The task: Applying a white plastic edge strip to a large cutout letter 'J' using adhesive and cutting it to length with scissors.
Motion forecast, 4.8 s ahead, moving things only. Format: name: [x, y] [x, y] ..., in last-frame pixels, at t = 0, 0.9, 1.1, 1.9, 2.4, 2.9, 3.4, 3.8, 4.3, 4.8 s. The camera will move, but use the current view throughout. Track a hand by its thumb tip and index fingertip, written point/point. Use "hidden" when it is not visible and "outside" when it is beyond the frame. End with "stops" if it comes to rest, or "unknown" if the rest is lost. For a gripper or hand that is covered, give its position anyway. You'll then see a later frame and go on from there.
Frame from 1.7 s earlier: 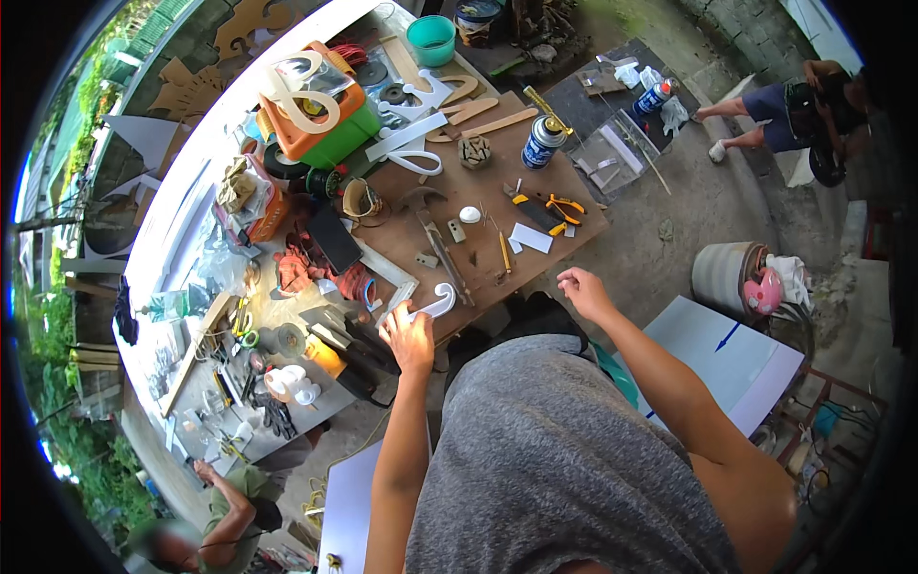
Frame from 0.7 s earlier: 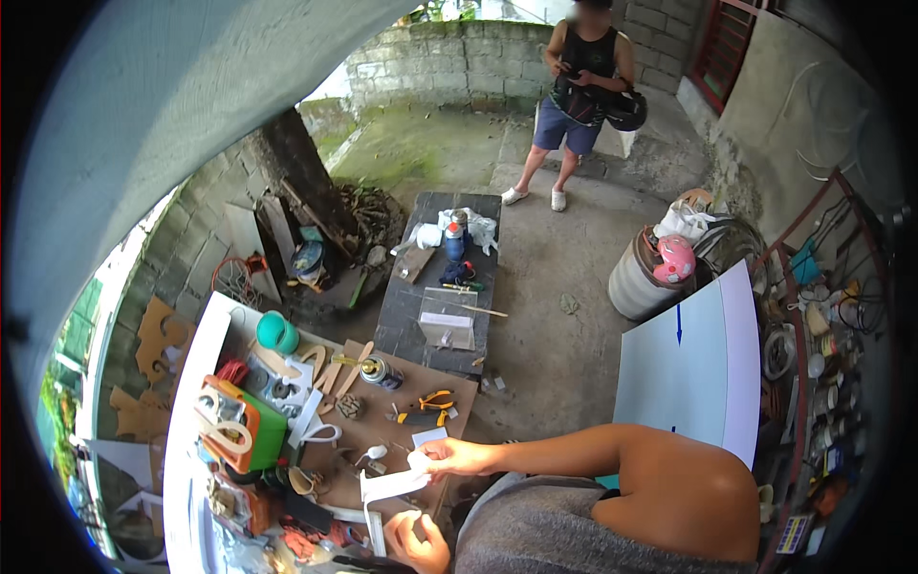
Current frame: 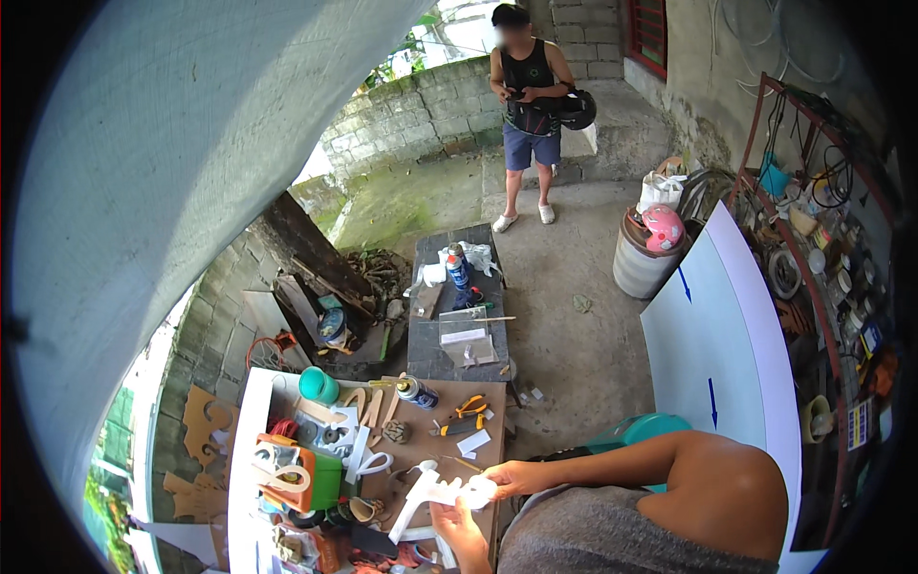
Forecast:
white letter J with plastic edge strip: [445, 494] [458, 467] [460, 472] [455, 477] [456, 476] [467, 463] [472, 427] [482, 373] [511, 352] [517, 334]
left hand: [459, 500]/[439, 488] [484, 476]/[442, 467] [486, 479]/[442, 468] [470, 487]/[424, 475] [473, 487]/[427, 472] [486, 472]/[441, 455] [489, 435]/[444, 420] [505, 384]/[486, 375] [519, 358]/[492, 353] [526, 334]/[496, 327]
right hand: [487, 498]/[474, 491] [481, 455]/[467, 429] [468, 460]/[453, 434] [485, 454]/[473, 431] [478, 450]/[470, 438] [476, 447]/[475, 439] [481, 409]/[478, 406] [518, 339]/[510, 341] [520, 301]/[513, 306] [514, 303]/[508, 311]

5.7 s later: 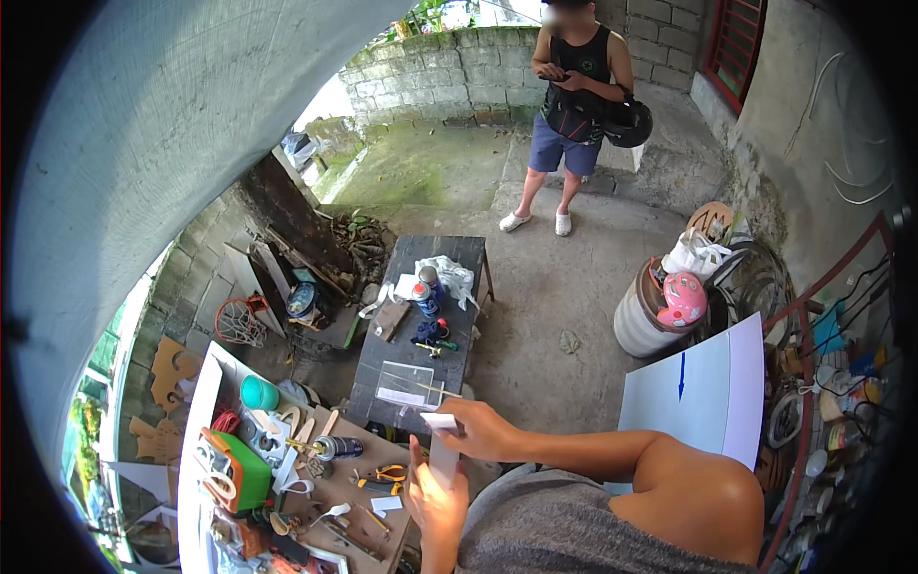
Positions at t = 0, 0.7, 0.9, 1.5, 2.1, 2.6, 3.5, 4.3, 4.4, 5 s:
white letter J with plastic edge strip: [443, 452] [444, 454] [437, 456] [433, 456] [428, 465] [422, 470] [418, 475] [426, 473] [426, 473] [415, 478]
left hand: [454, 471]/[413, 441] [460, 470]/[421, 447] [455, 473]/[420, 453] [453, 471]/[412, 450] [446, 480]/[405, 461] [441, 482]/[403, 466] [441, 487]/[405, 473] [444, 487]/[404, 471] [445, 488]/[404, 471] [435, 484]/[403, 474]
right hand: [440, 435]/[433, 421] [437, 436]/[435, 424] [443, 444]/[437, 422] [451, 430]/[441, 416] [454, 454]/[442, 436] [433, 446]/[427, 440] [445, 453]/[436, 456] [437, 457]/[437, 457] [437, 457]/[437, 457] [444, 446]/[445, 447]

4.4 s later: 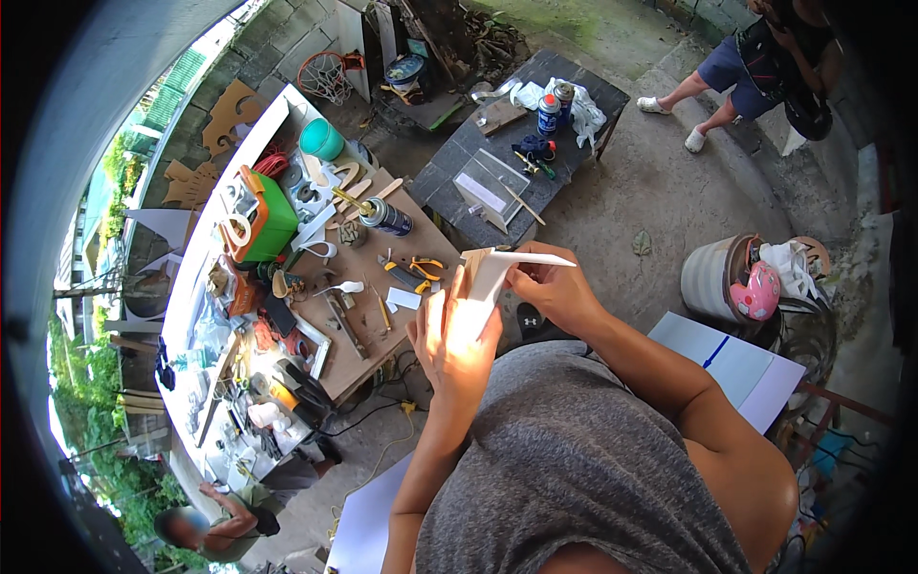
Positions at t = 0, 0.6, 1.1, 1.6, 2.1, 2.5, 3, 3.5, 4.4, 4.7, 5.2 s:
white letter J with plastic edge strip: [482, 284] [467, 284] [485, 284] [479, 277] [477, 274] [476, 272] [474, 275] [440, 300] [327, 368] [332, 370] [335, 356]
blue gas can with brass torch head: [386, 217] [386, 217] [386, 217] [386, 217] [386, 217] [386, 217] [386, 217] [386, 217] [386, 217] [385, 221] [409, 166]
left hand: [491, 311]/[462, 271] [484, 302]/[456, 274] [487, 308]/[472, 273] [480, 293]/[474, 261] [480, 287]/[470, 257] [479, 286]/[470, 256] [480, 292]/[465, 256] [448, 318]/[435, 286] [335, 381]/[322, 360] [338, 378]/[331, 362] [336, 360]/[333, 351]
right hand: [504, 272]/[503, 272] [515, 264]/[513, 265] [529, 248]/[528, 250] [525, 249]/[533, 249] [526, 244]/[534, 244] [524, 243]/[532, 244] [521, 244]/[527, 243] [513, 259]/[517, 258] [398, 206]/[403, 193] [391, 211]/[399, 205] [415, 155]/[423, 153]

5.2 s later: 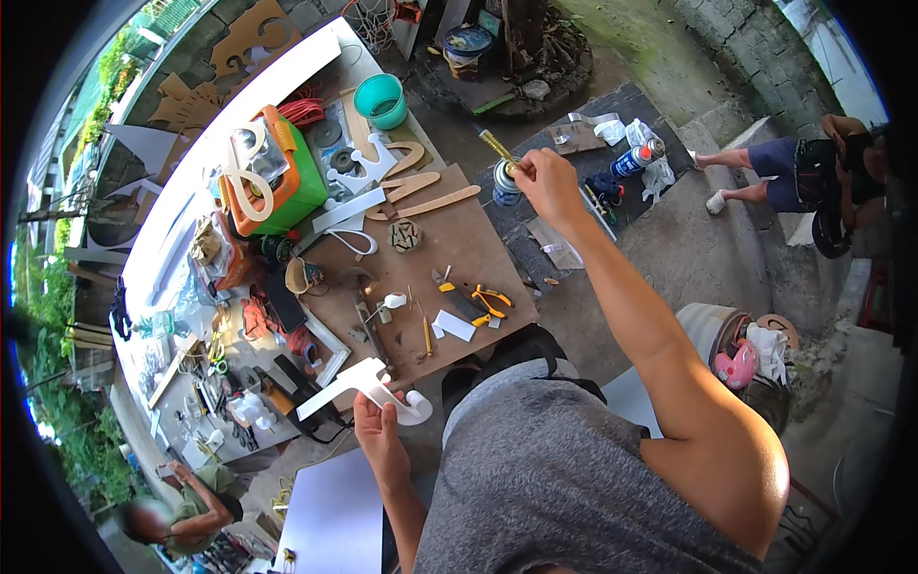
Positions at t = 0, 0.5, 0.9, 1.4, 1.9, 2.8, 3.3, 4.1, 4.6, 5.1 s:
white letter J with plastic edge strip: [382, 393] [386, 411] [389, 409] [394, 407] [395, 390] [399, 405] stops
blue gas can with brass torch head: [506, 184] [529, 197] stops
left hand: [389, 403]/[375, 382] [399, 420]/[380, 402] unknown
right hand: [514, 173]/[523, 173] [535, 187]/[541, 187] [537, 194]/[543, 194] [546, 198]/[552, 191] [589, 246]/[596, 235] [569, 222]/[570, 217] stops

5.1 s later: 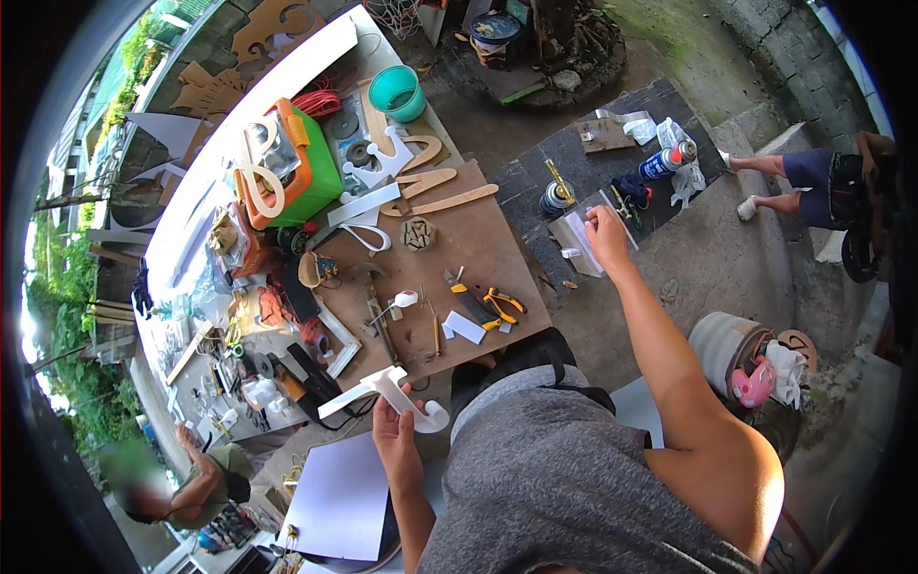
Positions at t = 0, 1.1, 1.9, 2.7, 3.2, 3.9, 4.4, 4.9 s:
white letter J with plastic edge strip: [399, 399] [400, 398] [407, 378] [378, 382] [342, 407] [311, 413] [315, 415] [324, 413]
left hand: [408, 408]/[392, 387] [409, 408]/[393, 386] [417, 393]/[401, 368] [385, 401]/[380, 363] [345, 427]/[346, 389] [304, 419]/[321, 395] [319, 430]/[322, 400] [346, 426]/[338, 398]
right hand: [589, 224]/[591, 217] [586, 223]/[591, 216] [595, 202]/[603, 191] [406, 344]/[387, 331] [349, 385]/[336, 382] [308, 395]/[307, 383] [324, 399]/[307, 390] [329, 412]/[319, 405]

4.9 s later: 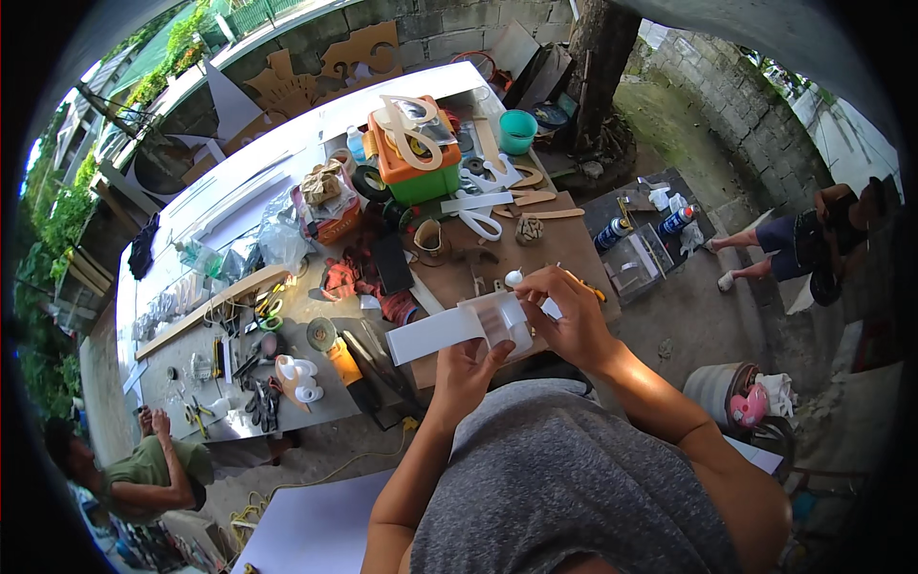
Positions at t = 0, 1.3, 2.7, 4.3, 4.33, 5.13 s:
white letter J with plastic edge strip: [495, 321] [603, 303] [573, 302] [568, 302] [570, 302] [562, 297]
left hand: [510, 343]/[497, 319] [622, 314]/[598, 293] [591, 313]/[569, 289] [521, 297]/[517, 284] [523, 296]/[519, 283] [510, 286]/[514, 272]
right hand: [522, 304]/[523, 288] [641, 274]/[640, 259] [614, 288]/[615, 271] [604, 338]/[577, 314] [606, 338]/[578, 313] [597, 336]/[576, 309]

